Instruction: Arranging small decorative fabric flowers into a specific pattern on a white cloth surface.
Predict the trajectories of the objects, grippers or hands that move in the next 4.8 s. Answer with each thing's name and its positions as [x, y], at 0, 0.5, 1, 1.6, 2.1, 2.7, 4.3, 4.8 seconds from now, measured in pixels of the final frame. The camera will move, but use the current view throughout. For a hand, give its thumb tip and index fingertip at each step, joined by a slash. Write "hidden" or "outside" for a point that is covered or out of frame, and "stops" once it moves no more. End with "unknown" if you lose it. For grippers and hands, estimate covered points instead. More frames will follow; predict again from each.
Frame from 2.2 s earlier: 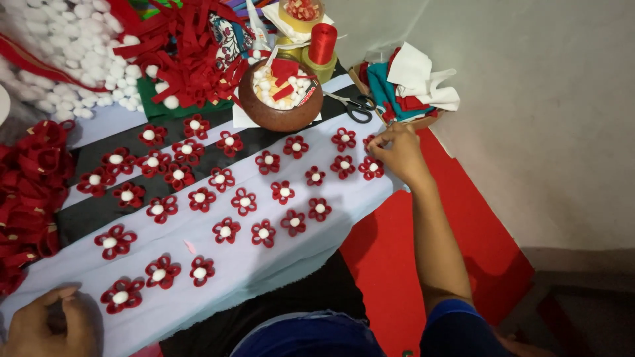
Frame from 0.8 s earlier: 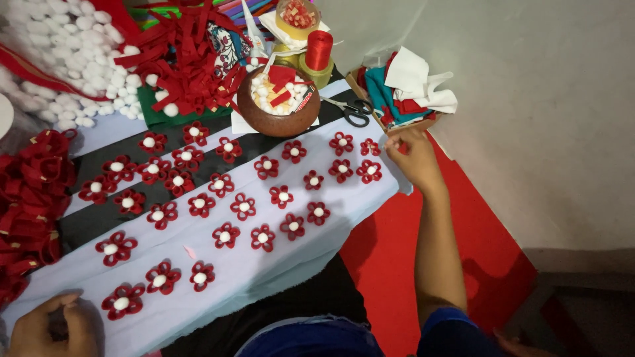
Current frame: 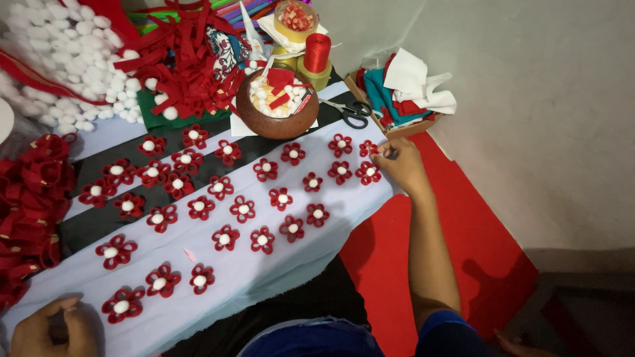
small white pom-pom: hidden hidden hidden hidden hidden [304, 99] [377, 124] [370, 146]
left hand: [84, 325]/[77, 295] [80, 303]/[81, 299] [83, 309]/[78, 297] [83, 317]/[79, 295] [80, 308]/[78, 296] [67, 309]/[74, 303] [84, 315]/[93, 293] unknown
right hand: [374, 156]/[378, 156] [374, 155]/[376, 159] [381, 146]/[379, 139] [364, 153]/[360, 144] [384, 139]/[375, 135] [316, 101]/[309, 102] [377, 125]/[377, 124] [369, 152]/[369, 142]

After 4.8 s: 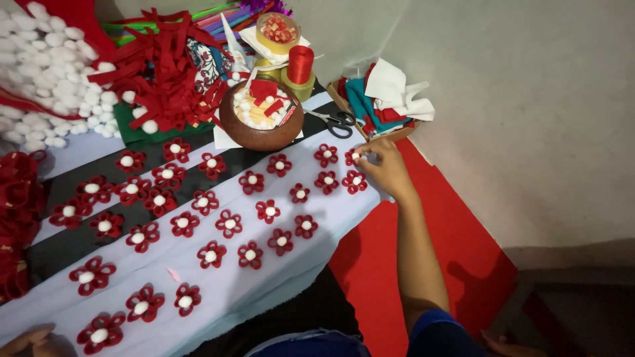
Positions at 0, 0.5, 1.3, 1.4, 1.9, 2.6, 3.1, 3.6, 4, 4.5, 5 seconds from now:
red fabric petal loop: hidden hidden hidden hidden hidden hidden hidden hidden [172, 94] [269, 216] [230, 248]
right hand: [355, 162]/[355, 152] [356, 160]/[354, 155] [394, 153]/[395, 151] [394, 153]/[395, 150] [383, 159]/[381, 158] [352, 160]/[351, 159] [180, 127]/[184, 122] [180, 118]/[178, 106] [180, 96]/[174, 92] [273, 217]/[267, 210] [234, 250]/[227, 242]

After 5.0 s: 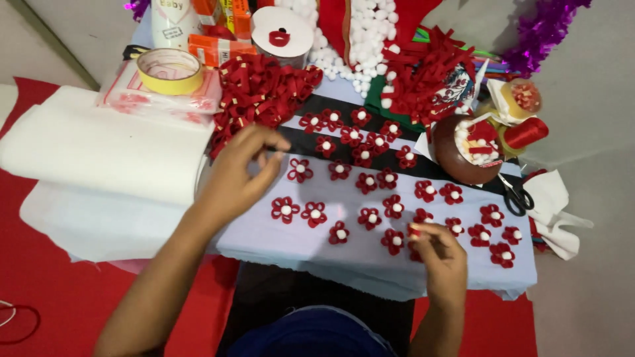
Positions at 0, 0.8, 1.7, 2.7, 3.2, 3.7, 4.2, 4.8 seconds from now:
red fabric petal loop: [413, 231] [356, 185] [310, 127] [301, 134] stops
left hand: [280, 154]/[287, 150] [318, 141]/[322, 138] [262, 94]/[267, 89] [282, 119]/[286, 124] [286, 126]/[291, 125] [289, 127]/[294, 125] [288, 125]/[287, 129] [288, 127]/[288, 129]
right hand: [417, 235]/[413, 225] [360, 190]/[356, 187] [316, 133]/[313, 130] [314, 139]/[311, 133] [306, 138]/[311, 135] [312, 137]/[310, 136] [308, 139]/[309, 137] [306, 137]/[308, 134]

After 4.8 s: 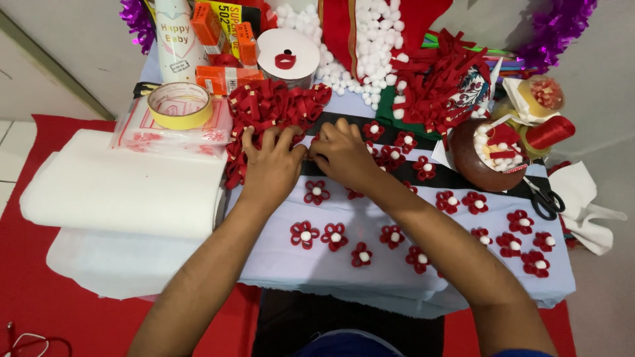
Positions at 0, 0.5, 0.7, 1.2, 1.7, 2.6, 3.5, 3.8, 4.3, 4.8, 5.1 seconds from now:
red fabric petal loop: hidden hidden hidden hidden hidden hidden [344, 155] [329, 162] stops
left hand: [299, 153]/[299, 155] [299, 153]/[300, 156] [299, 154]/[299, 157] [293, 148]/[302, 143] [309, 157]/[315, 154] [306, 153]/[314, 155] [322, 160]/[323, 152] [327, 165]/[317, 165] [324, 163]/[320, 162] stops
right hand: [317, 160]/[319, 157] [319, 158]/[319, 157] [317, 159]/[317, 158] [356, 137]/[358, 134] [467, 118]/[464, 116] [413, 117]/[414, 112] [348, 159]/[342, 152] [334, 166]/[333, 161] [337, 167]/[335, 164] [337, 166]/[334, 160] [338, 166]/[334, 158]

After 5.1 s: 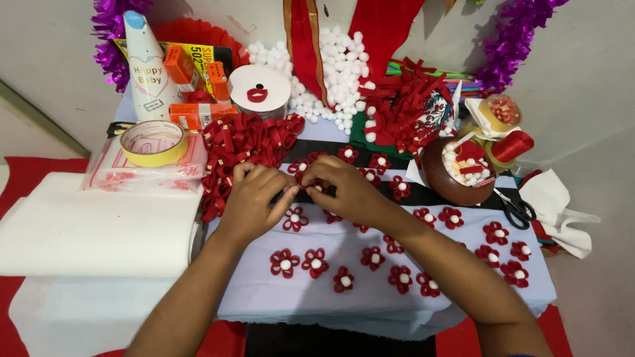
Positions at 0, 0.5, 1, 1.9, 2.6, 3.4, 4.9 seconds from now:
red fabric petal loop: [300, 186] [300, 186] [301, 187] [286, 189] [286, 182] stops
left hand: [295, 188]/[294, 188] [297, 189]/[294, 189] [287, 178]/[284, 176] [264, 177]/[272, 181] [266, 181]/[274, 185] stops
right hand: [309, 191]/[304, 184] [308, 192]/[304, 187] [309, 191]/[305, 189] [294, 194]/[295, 192] [295, 191]/[297, 189] [289, 185]/[295, 180] [289, 180]/[292, 178]

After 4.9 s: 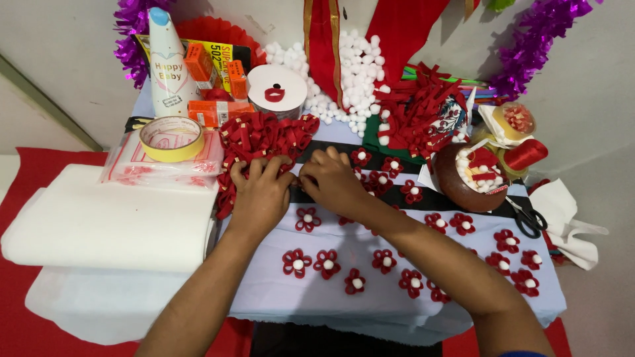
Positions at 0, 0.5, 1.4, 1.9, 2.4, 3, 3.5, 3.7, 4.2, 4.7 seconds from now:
left hand: [282, 184]/[289, 185] [278, 177]/[285, 176] [281, 183]/[286, 184] [282, 184]/[288, 185] [281, 183]/[289, 182] [297, 185]/[303, 186] [292, 189]/[302, 189] [291, 186]/[303, 188] stops
right hand: [303, 181]/[306, 180] [315, 175]/[317, 172] [313, 193]/[313, 189] [308, 192]/[311, 188] [313, 188]/[315, 184] [438, 130]/[436, 126] [434, 144]/[428, 142] [417, 157]/[411, 146] [434, 133]/[435, 131] [419, 144]/[420, 136]

